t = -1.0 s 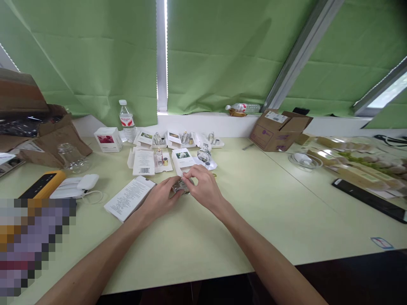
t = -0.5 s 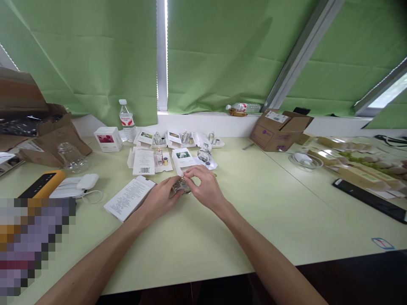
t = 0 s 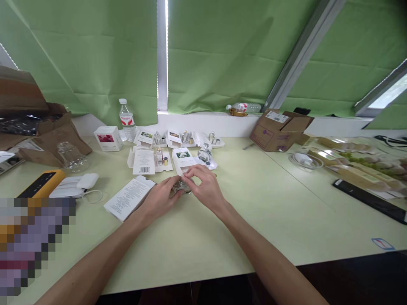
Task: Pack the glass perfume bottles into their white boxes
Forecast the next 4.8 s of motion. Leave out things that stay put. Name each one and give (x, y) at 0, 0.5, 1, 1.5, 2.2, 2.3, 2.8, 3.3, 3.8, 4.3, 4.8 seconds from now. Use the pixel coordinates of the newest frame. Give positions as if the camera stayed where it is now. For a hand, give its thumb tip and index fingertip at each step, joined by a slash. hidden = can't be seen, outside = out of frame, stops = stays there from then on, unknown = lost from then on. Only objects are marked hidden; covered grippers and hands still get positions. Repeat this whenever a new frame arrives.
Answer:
left hand: (182, 190)/(183, 183) (181, 190)/(184, 181) (182, 190)/(184, 181) (182, 190)/(184, 182) (181, 190)/(183, 182) (182, 190)/(183, 182) (182, 190)/(183, 182) (182, 190)/(183, 182) (182, 190)/(183, 181) (182, 191)/(183, 179) (162, 175)/(160, 172)
right hand: (186, 178)/(187, 181) (188, 178)/(186, 182) (187, 178)/(185, 182) (187, 178)/(186, 182) (186, 178)/(187, 181) (187, 178)/(187, 181) (188, 177)/(187, 182) (187, 177)/(188, 182) (187, 178)/(186, 179) (196, 174)/(190, 172) (187, 187)/(185, 176)

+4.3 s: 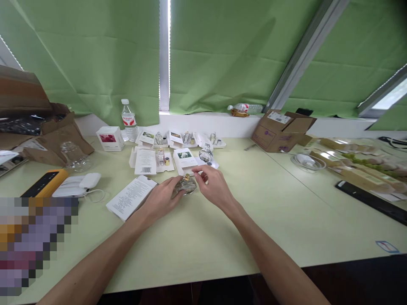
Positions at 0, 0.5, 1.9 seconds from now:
left hand: (184, 191)/(184, 179) (164, 175)/(161, 172) (158, 188)/(145, 181)
right hand: (198, 175)/(192, 172) (188, 187)/(186, 176) (189, 183)/(189, 176)

